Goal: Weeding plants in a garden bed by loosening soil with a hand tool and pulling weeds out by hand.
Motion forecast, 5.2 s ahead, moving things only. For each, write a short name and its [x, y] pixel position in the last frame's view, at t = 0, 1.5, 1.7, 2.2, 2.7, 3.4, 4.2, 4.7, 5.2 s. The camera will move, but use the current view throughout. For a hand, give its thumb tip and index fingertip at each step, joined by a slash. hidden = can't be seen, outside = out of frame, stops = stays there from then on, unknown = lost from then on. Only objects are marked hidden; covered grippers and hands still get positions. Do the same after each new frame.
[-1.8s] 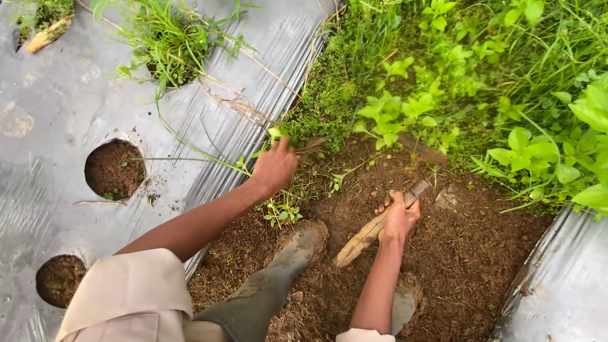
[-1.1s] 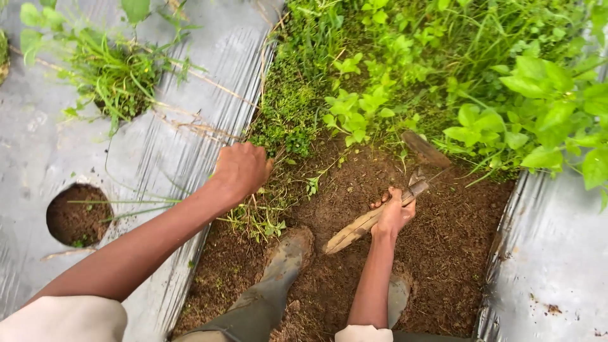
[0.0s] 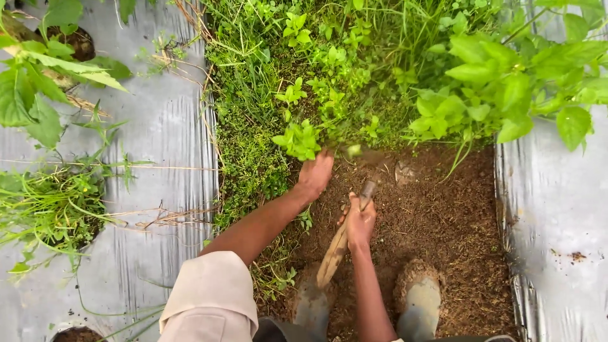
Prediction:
hand hoe with wooden handle: [355, 213] [363, 206] [379, 195] [369, 197] [364, 215] [373, 213] [361, 215] [363, 224] [364, 221]
broad-leaved weed sprig: [298, 143] [294, 156] [294, 157] [293, 156] [292, 163] [288, 162] [285, 164] stops
left hand: [323, 168]/[329, 157] [334, 172]/[335, 177] [334, 175]/[339, 179] [333, 170]/[334, 171] [333, 174]/[329, 167] [330, 164]/[329, 162] [297, 161]/[314, 162] [297, 163]/[311, 164] [326, 166]/[326, 167]
right hand: [353, 197]/[350, 201] [356, 195]/[357, 197] [374, 190]/[374, 189] [366, 190]/[369, 185] [357, 203]/[356, 204] [372, 201]/[369, 202] [362, 206]/[360, 207] [357, 208]/[356, 210] [364, 204]/[361, 207]

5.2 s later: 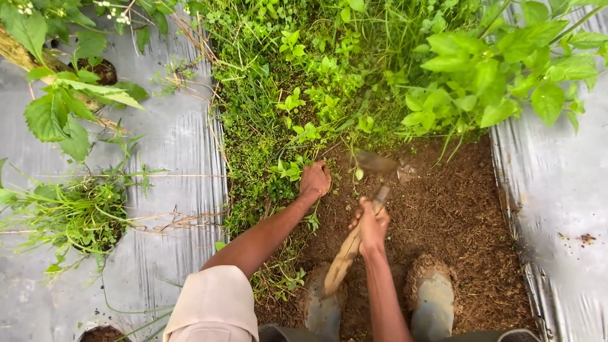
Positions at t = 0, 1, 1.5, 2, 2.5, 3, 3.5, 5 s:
hand hoe with wooden handle: [366, 218] [365, 209] [361, 212] [364, 217] [358, 219] [344, 226] [334, 231] [339, 233]
broad-leaved weed sprig: [289, 169] [290, 172] [293, 171] [292, 172] [290, 172] [288, 178] [259, 204] [237, 251]
left hand: [331, 170]/[330, 172] [328, 180]/[327, 183] [330, 183]/[320, 183] [325, 191]/[320, 194] [327, 180]/[323, 187] [318, 190]/[315, 200] [288, 220]/[288, 229] [280, 274]/[284, 256]
right hand: [365, 201]/[362, 204] [361, 196]/[361, 198] [358, 199]/[357, 201] [363, 202]/[363, 204] [359, 202]/[357, 205] [343, 209]/[343, 211] [330, 216]/[331, 218] [329, 221]/[333, 221]

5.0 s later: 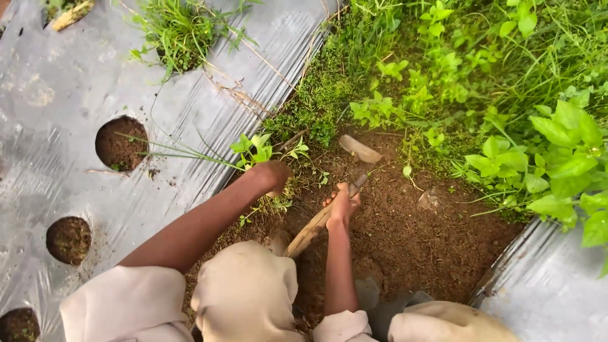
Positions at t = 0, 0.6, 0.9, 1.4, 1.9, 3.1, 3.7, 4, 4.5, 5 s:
hand hoe with wooden handle: [337, 199] [345, 186] [339, 185] [335, 188] [344, 198] [342, 210] [330, 193] [317, 196] [315, 201] [320, 202]
broad-leaved weed sprig: [255, 151] [247, 162] stops
left hand: [272, 191]/[284, 182] [328, 145]/[330, 144] [335, 133]/[348, 124] [333, 131]/[335, 132] [337, 132]/[340, 133] [274, 184]/[273, 181] [322, 144]/[321, 129] [317, 151]/[314, 149] [313, 157]/[314, 155] [311, 159]/[313, 155]
right hand: [338, 186]/[340, 188] [348, 173]/[347, 178] [340, 172]/[340, 177] [336, 174]/[338, 178] [347, 183]/[349, 186] [345, 197]/[347, 202] [335, 173]/[335, 179] [320, 180]/[319, 188] [318, 187]/[318, 193] [327, 187]/[323, 196]

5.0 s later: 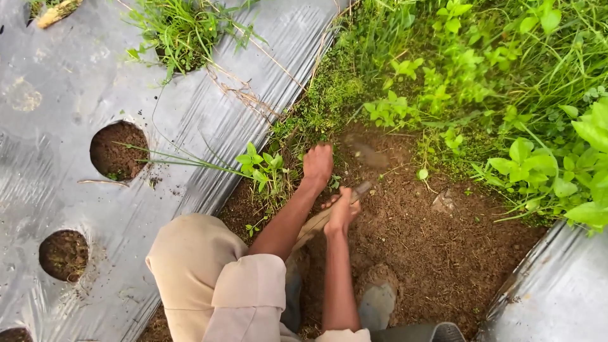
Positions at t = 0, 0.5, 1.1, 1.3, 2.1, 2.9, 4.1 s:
hand hoe with wooden handle: [338, 204] [336, 207] [322, 202] [321, 208] [363, 222] [328, 218] [340, 210]
left hand: [324, 159]/[326, 155] [321, 160]/[323, 157] [316, 164]/[315, 160] [304, 167]/[304, 165] [362, 187]/[364, 170] [319, 191]/[319, 193] [315, 160]/[315, 143]
right hand: [345, 188]/[341, 198] [340, 190]/[340, 196] [325, 191]/[325, 196] [321, 193]/[321, 196] [370, 206]/[369, 209] [337, 200]/[334, 204] [339, 189]/[339, 194]

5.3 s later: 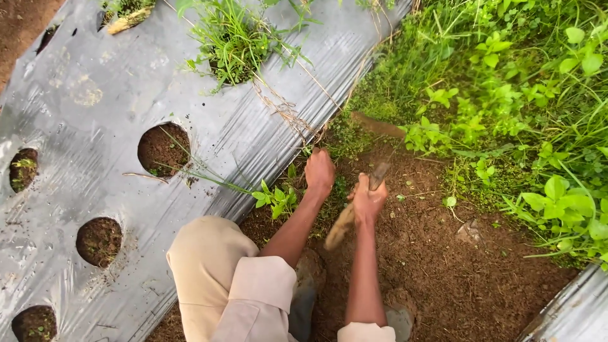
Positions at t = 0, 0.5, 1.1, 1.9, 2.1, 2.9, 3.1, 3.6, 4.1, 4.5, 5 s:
hand hoe with wooden handle: [362, 193] [363, 201] [359, 220] [377, 211] [369, 208] [362, 220] [363, 218] [362, 218] [357, 207] [360, 218] [365, 221]
dry brown stems: [287, 114] [287, 114] [287, 114] [287, 114] [287, 114] [287, 114] [287, 114] [287, 114] [293, 137] [287, 153] [281, 129]
left hand: [326, 159]/[326, 156] [326, 172]/[326, 166] [324, 183]/[325, 181] [345, 172]/[331, 166] [336, 174]/[331, 166] [320, 187]/[308, 189] [317, 181]/[304, 171] [315, 156]/[310, 143] [314, 174]/[317, 169] [298, 198]/[299, 199] [327, 158]/[321, 141]
right hand: [361, 178]/[359, 179] [360, 188]/[356, 193] [353, 204]/[352, 208] [376, 194]/[374, 198] [370, 194]/[369, 196] [357, 203]/[356, 206] [360, 202]/[359, 206] [356, 202]/[357, 208] [353, 194]/[354, 198] [358, 201]/[357, 205] [362, 206]/[362, 210]

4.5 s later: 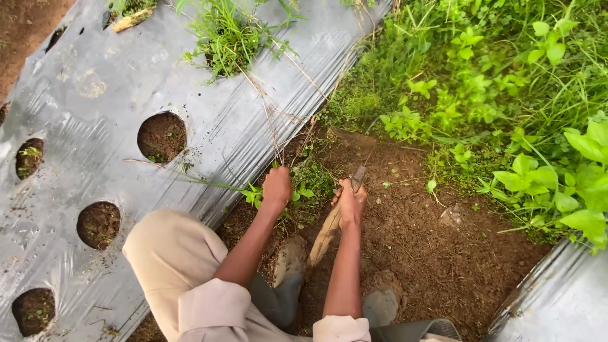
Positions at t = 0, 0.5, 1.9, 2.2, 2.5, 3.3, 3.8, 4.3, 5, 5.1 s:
hand hoe with wooden handle: [344, 199] [350, 202] [351, 208] [355, 198] [347, 187] [354, 193] [358, 186] [346, 192] [347, 185] [344, 191]
dry brown stems: [275, 138] [268, 111] stops
left hand: [287, 184]/[289, 184] [314, 145]/[308, 128] [300, 184]/[300, 187] [314, 180]/[305, 179] [331, 161]/[332, 155] [344, 154]/[334, 153] [341, 145]/[342, 153] [336, 151]/[336, 154] [328, 154]/[327, 153] [324, 152]/[323, 152]
right hand: [342, 182]/[341, 186] [346, 188]/[346, 192] [352, 189]/[351, 196] [380, 179]/[363, 189] [372, 166]/[357, 177] [373, 173]/[357, 183] [381, 167]/[363, 174] [366, 171]/[349, 181] [370, 163]/[353, 172] [362, 167]/[346, 178]

